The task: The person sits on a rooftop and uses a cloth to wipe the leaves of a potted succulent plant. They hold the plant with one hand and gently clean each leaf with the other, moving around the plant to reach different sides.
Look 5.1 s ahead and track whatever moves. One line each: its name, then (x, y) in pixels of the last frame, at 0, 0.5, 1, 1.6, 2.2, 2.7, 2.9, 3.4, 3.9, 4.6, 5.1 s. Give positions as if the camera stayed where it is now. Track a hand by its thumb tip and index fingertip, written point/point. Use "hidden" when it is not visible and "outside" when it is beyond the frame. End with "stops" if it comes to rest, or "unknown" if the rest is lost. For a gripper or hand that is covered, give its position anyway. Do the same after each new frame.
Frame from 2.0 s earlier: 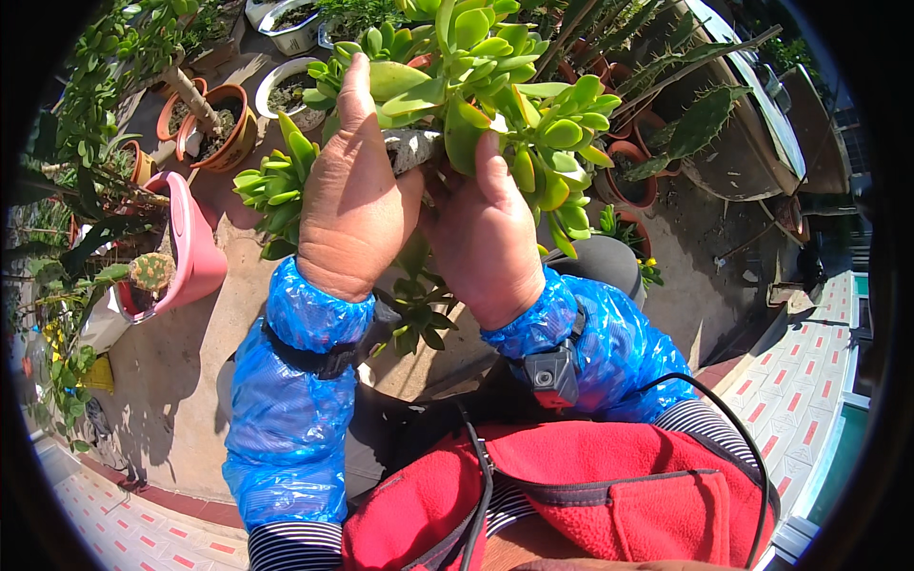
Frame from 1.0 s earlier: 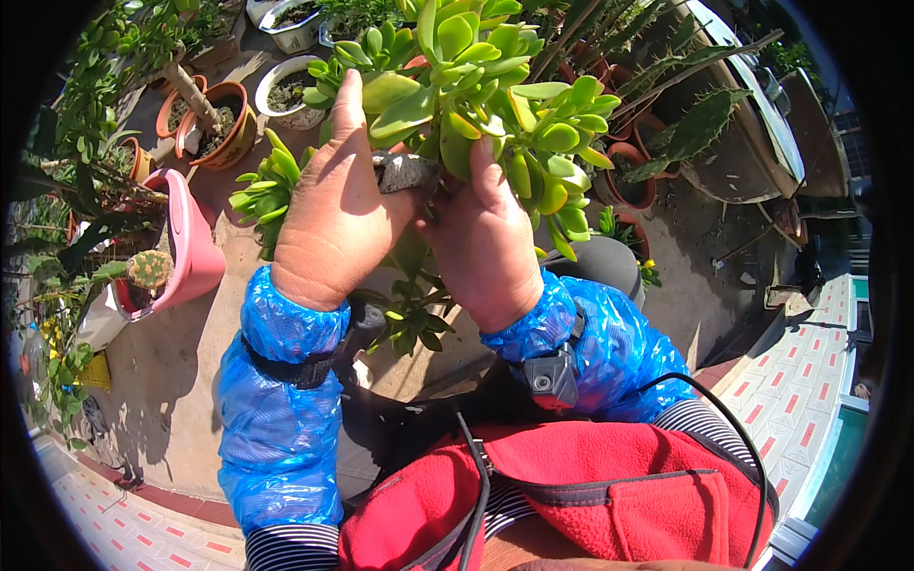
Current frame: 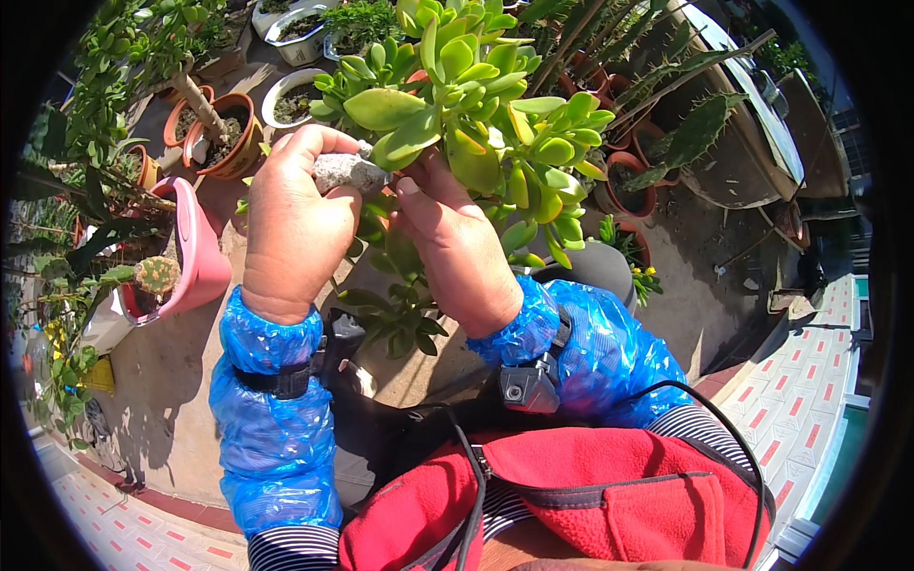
gray cleaning cloth: (350, 173) (340, 159) (341, 132) (370, 127) (378, 137) (391, 142) (385, 140) (368, 132) (344, 142) (347, 179) (405, 198)
left hand: (344, 189)/(348, 151) (334, 179)/(339, 138) (349, 129)/(313, 98) (375, 117)/(360, 106) (383, 123)/(367, 106) (390, 115)/(379, 106) (395, 115)/(384, 106) (362, 132)/(355, 110) (334, 138)/(323, 123) (318, 166)/(319, 144) (388, 206)/(391, 174)
right hand: (400, 181)/(397, 140) (444, 159)/(419, 135) (461, 148)/(418, 137) (470, 137)/(414, 114) (464, 142)/(420, 114) (402, 154)/(410, 102) (385, 187)/(414, 113) (458, 145)/(410, 125) (480, 135)/(421, 117) (415, 234)/(397, 233) (459, 206)/(443, 185)

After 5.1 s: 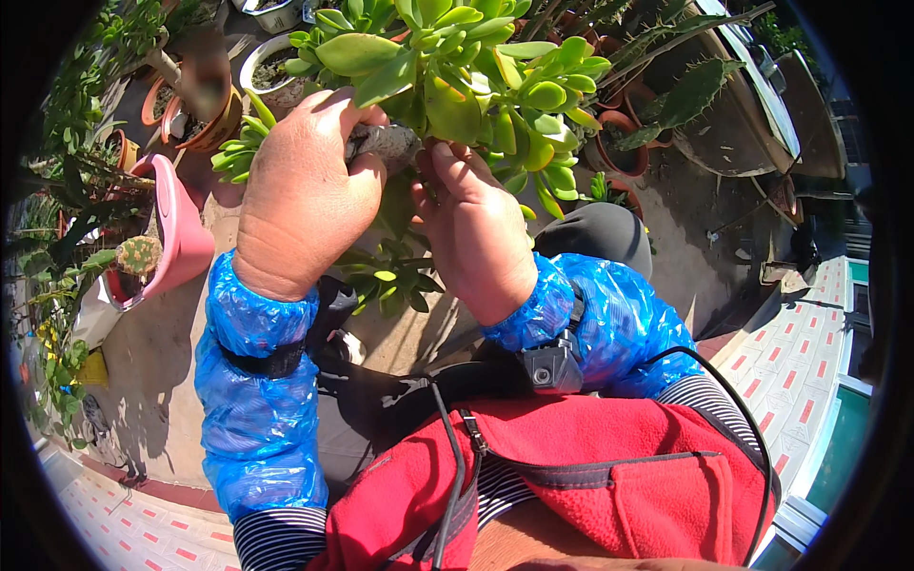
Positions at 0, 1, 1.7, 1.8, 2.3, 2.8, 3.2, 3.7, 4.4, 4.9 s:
gray cleaning cloth: (384, 144) (401, 111) (409, 114) (405, 111) (399, 98) (430, 122) (425, 121) (434, 111) (409, 94) (432, 118)
left hand: (366, 153)/(369, 121) (403, 122)/(397, 85) (417, 104)/(403, 73) (410, 99)/(392, 65) (404, 98)/(389, 67) (428, 131)/(423, 105) (420, 131)/(414, 102) (429, 115)/(430, 86) (413, 99)/(396, 70) (440, 126)/(436, 95)
right hand: (443, 153)/(426, 133) (449, 112)/(409, 105) (471, 104)/(426, 102) (475, 98)/(430, 95) (479, 73)/(426, 76) (479, 74)/(423, 69) (480, 73)/(424, 69) (472, 70)/(424, 70) (494, 83)/(452, 76) (474, 107)/(441, 96)

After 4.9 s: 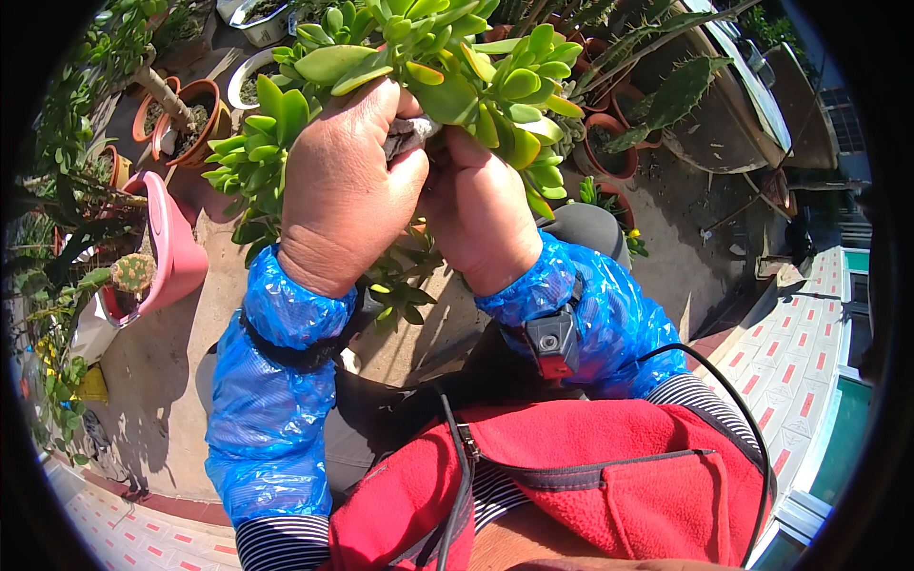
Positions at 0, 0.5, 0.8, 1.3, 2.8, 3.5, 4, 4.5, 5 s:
gray cleaning cloth: (410, 134) (448, 175) (419, 158) (404, 147) (401, 109) (392, 107) stops
left hand: (417, 142)/(413, 111) (439, 180)/(467, 117) (416, 168)/(424, 58) (401, 140)/(396, 67) (423, 125)/(398, 68) (410, 113)/(387, 69) (425, 121)/(401, 81) (421, 110)/(397, 78) (415, 105)/(396, 84)
right hand: (455, 120)/(422, 110) (481, 105)/(440, 95) (465, 111)/(430, 93) (450, 98)/(426, 81) (441, 114)/(421, 89) (458, 106)/(431, 86) (424, 132)/(411, 109) (407, 177)/(416, 107) (428, 134)/(408, 110)

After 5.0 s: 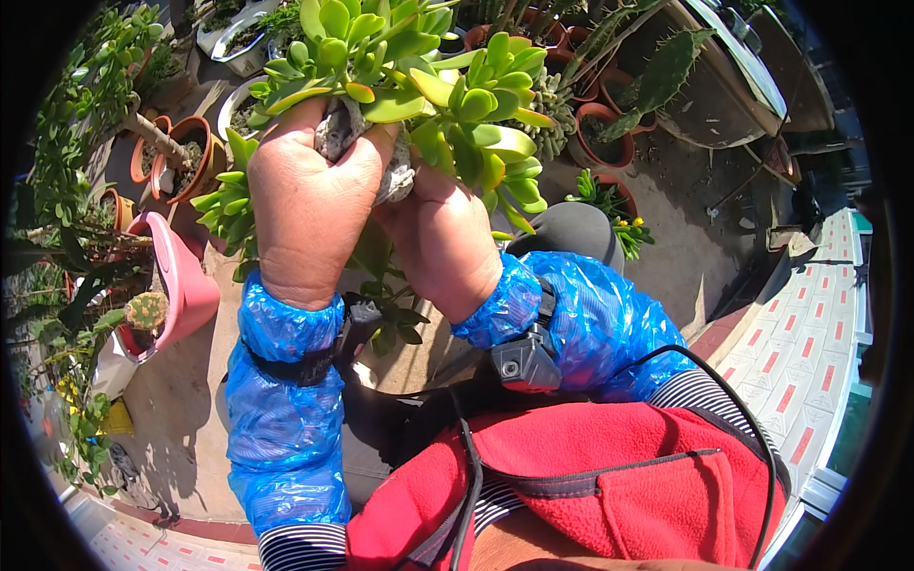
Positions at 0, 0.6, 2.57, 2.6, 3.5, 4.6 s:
gray cleaning cloth: (361, 140) (375, 160) (350, 149) (358, 147) (357, 172) (340, 148)
left hand: (385, 130)/(366, 110) (395, 153)/(391, 115) (366, 164)/(341, 130) (369, 163)/(344, 128) (365, 186)/(357, 146) (361, 147)/(333, 111)
right hand: (403, 156)/(383, 133) (431, 134)/(383, 119) (469, 105)/(425, 92) (468, 106)/(425, 93) (460, 100)/(407, 96) (407, 118)/(365, 117)

